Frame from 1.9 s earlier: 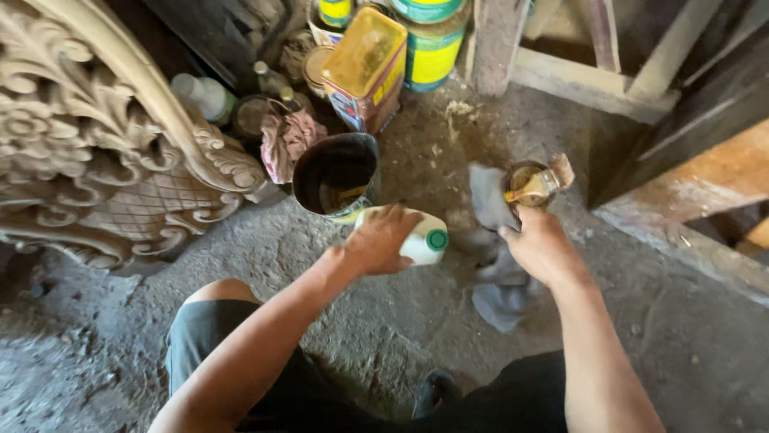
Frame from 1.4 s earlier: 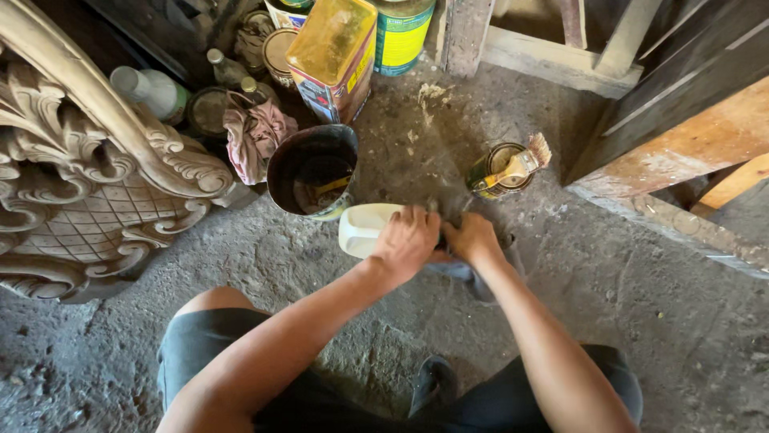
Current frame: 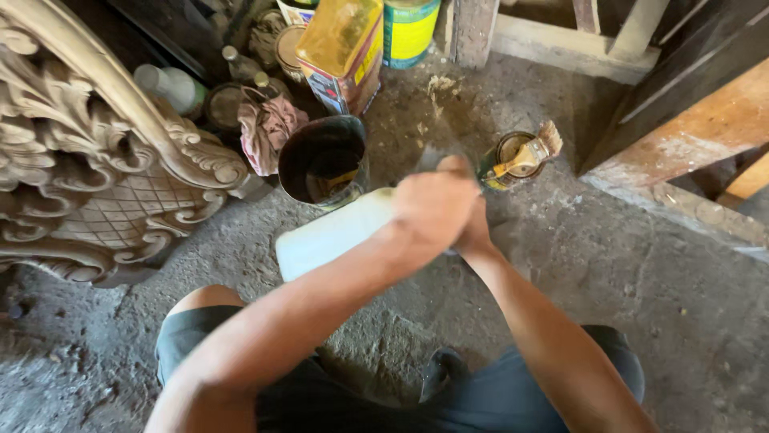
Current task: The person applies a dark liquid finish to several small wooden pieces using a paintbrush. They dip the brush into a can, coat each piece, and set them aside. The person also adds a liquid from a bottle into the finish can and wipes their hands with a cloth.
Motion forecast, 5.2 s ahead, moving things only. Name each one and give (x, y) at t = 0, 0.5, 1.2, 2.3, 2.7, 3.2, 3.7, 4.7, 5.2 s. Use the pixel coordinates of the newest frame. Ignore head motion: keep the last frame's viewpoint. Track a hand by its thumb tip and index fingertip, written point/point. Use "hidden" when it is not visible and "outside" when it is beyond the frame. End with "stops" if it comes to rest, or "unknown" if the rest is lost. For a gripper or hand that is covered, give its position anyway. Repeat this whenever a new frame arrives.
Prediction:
white plastic jug: (342, 235) (352, 251) (468, 264) (463, 268) (445, 266) (447, 263) (440, 145) (343, 187) (343, 187)
green jug cap: hidden hidden (466, 257) (511, 260) (496, 257) (481, 254) (448, 94) (368, 128) (368, 128)
gray cloth rag: (437, 168) (455, 267) (482, 243) (518, 223) (519, 219) (514, 205) (499, 225) (459, 190) (405, 180)
left hand: (461, 192)/(444, 180) (483, 200)/(466, 179) (447, 260)/(436, 232) (466, 258)/(481, 237) (481, 244)/(467, 240) (444, 260)/(433, 235) (435, 127)/(425, 111) (447, 209)/(452, 193) (418, 178)/(426, 164)
right hand: (431, 199)/(432, 202) (429, 198)/(427, 202) (462, 193)/(469, 207) (530, 168)/(537, 186) (531, 165)/(538, 183) (522, 158)/(531, 174) (534, 164)/(525, 162) (441, 212)/(437, 194) (413, 180)/(391, 153)

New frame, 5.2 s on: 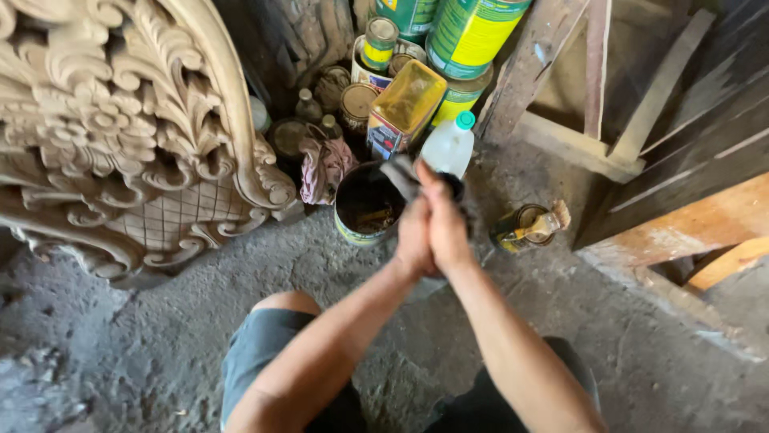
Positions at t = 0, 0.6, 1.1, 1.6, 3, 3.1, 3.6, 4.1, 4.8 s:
gray cloth rag: (423, 198) (413, 206) (450, 255) (428, 260) (430, 270) (427, 252) (422, 217) (430, 202) (437, 192)
left hand: (429, 202)/(436, 193) (418, 179)/(437, 175) (427, 187)/(439, 190) (435, 185)/(440, 219) (417, 193)/(451, 187) (404, 181)/(446, 177) (414, 166)/(416, 189) (419, 169)/(432, 172) (441, 166)/(446, 162)
right hand: (439, 192)/(420, 173) (437, 214)/(424, 204) (456, 196)/(459, 191) (444, 187)/(434, 187) (504, 180)/(433, 159) (491, 182)/(427, 168) (488, 207)/(425, 204) (500, 211)/(445, 190) (455, 225)/(482, 183)

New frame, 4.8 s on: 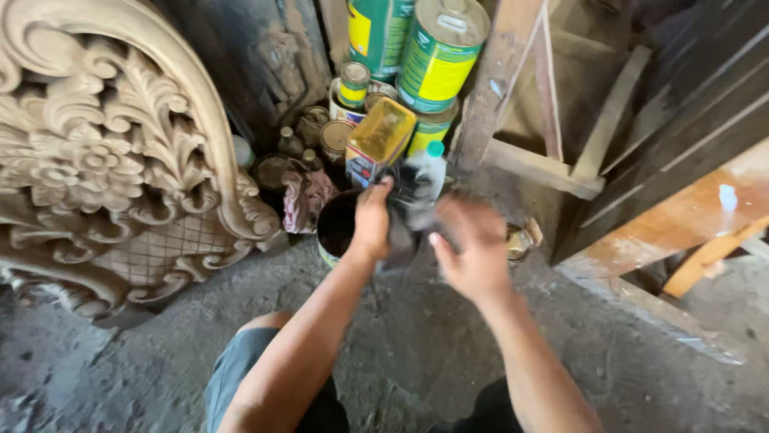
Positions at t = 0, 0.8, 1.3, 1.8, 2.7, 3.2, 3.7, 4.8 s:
gray cloth rag: (406, 216) (473, 229) (239, 49) (467, 232) hidden hidden hidden hidden
left hand: (407, 193)/(412, 189) (471, 285)/(456, 212) outside (447, 257)/(442, 226) (240, 12)/outside unknown
right hand: (425, 246)/(445, 205) (489, 210)/(485, 210) (454, 247)/(459, 230) (473, 224)/(469, 207) (429, 249)/(436, 229) (446, 257)/(453, 241) (443, 277)/(453, 262) (438, 294)/(449, 283)

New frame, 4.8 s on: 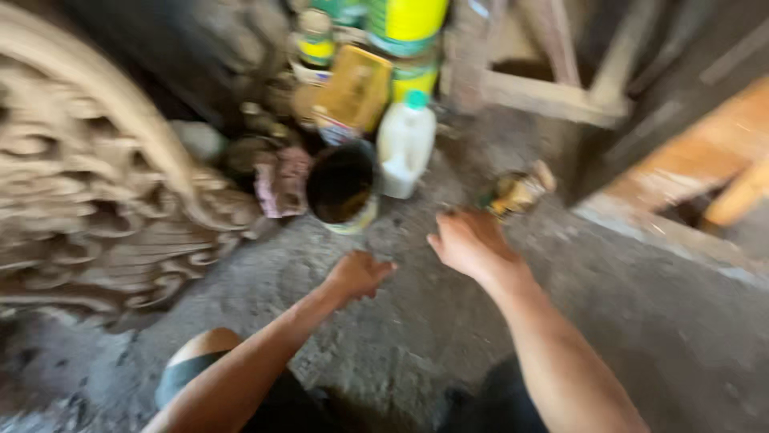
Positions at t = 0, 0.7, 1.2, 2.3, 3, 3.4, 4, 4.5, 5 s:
small finish can: (509, 196) (474, 184) (546, 298) hidden hidden hidden outside outside outside
round metal can lid: (517, 191) (480, 182) (550, 298) hidden hidden hidden outside outside outside
yellow-handled paintbrush: (526, 189) (493, 179) (563, 291) hidden hidden hidden outside outside outside
left hand: (396, 270)/(376, 274) (490, 209)/(479, 165) (550, 337)/(595, 245) unknown
right hand: (435, 237)/(447, 222) (517, 234)/(534, 221) outside unknown

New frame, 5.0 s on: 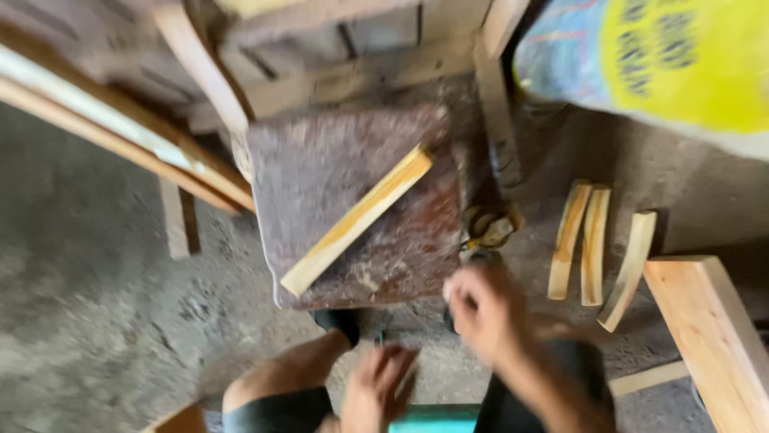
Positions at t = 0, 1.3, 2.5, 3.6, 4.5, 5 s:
small finish can: (483, 230) hidden (485, 203) stops
round metal can lid: (487, 226) (490, 203) hidden (510, 232) stops
yellow-handled paintbrush: (495, 231) (511, 196) (499, 200) (534, 206) (542, 209) (588, 215)
left hand: (408, 376)/(410, 358) (321, 356)/(305, 331) (333, 344)/(318, 318) (254, 344)/(234, 327) (252, 341)/(230, 325) (230, 336)/(194, 320)
right hand: (455, 293)/(458, 292) (486, 222)/(485, 203) (468, 236)/(483, 201) (506, 235)/(508, 231) (517, 231)/(518, 232) (585, 257)/(572, 249)

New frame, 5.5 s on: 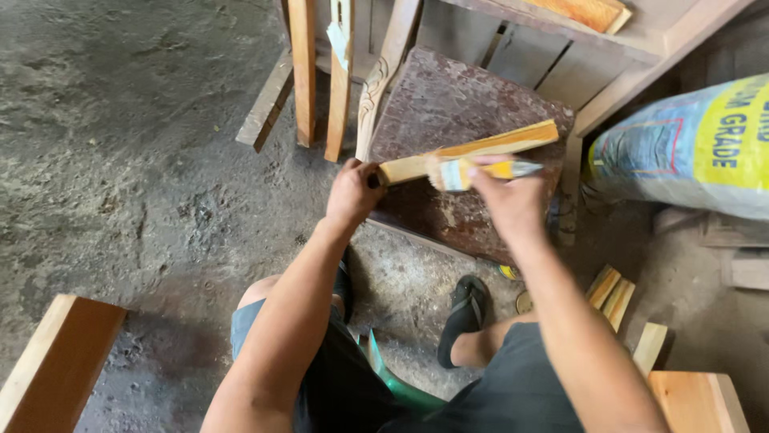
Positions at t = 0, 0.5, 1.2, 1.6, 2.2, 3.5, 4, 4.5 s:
yellow-handled paintbrush: (478, 172) (434, 173) (481, 158) (519, 150) (528, 155) (469, 164) (486, 167) (596, 154)
short curved wooden piece: (466, 152) (463, 147) (467, 149) (464, 146) (461, 149) (475, 145) (478, 137) (465, 144)
left hand: (382, 188)/(378, 167) (380, 187)/(378, 164) (387, 182)/(383, 162) (381, 176)/(382, 165) (387, 166)/(383, 169) (403, 179)/(399, 152) (399, 170)/(394, 142) (387, 162)/(382, 163)
right hand: (479, 178)/(481, 168) (443, 170)/(444, 163) (473, 156)/(473, 151) (508, 152)/(511, 145) (539, 148)/(543, 143) (453, 164)/(456, 155) (491, 164)/(498, 155) (586, 149)/(593, 146)

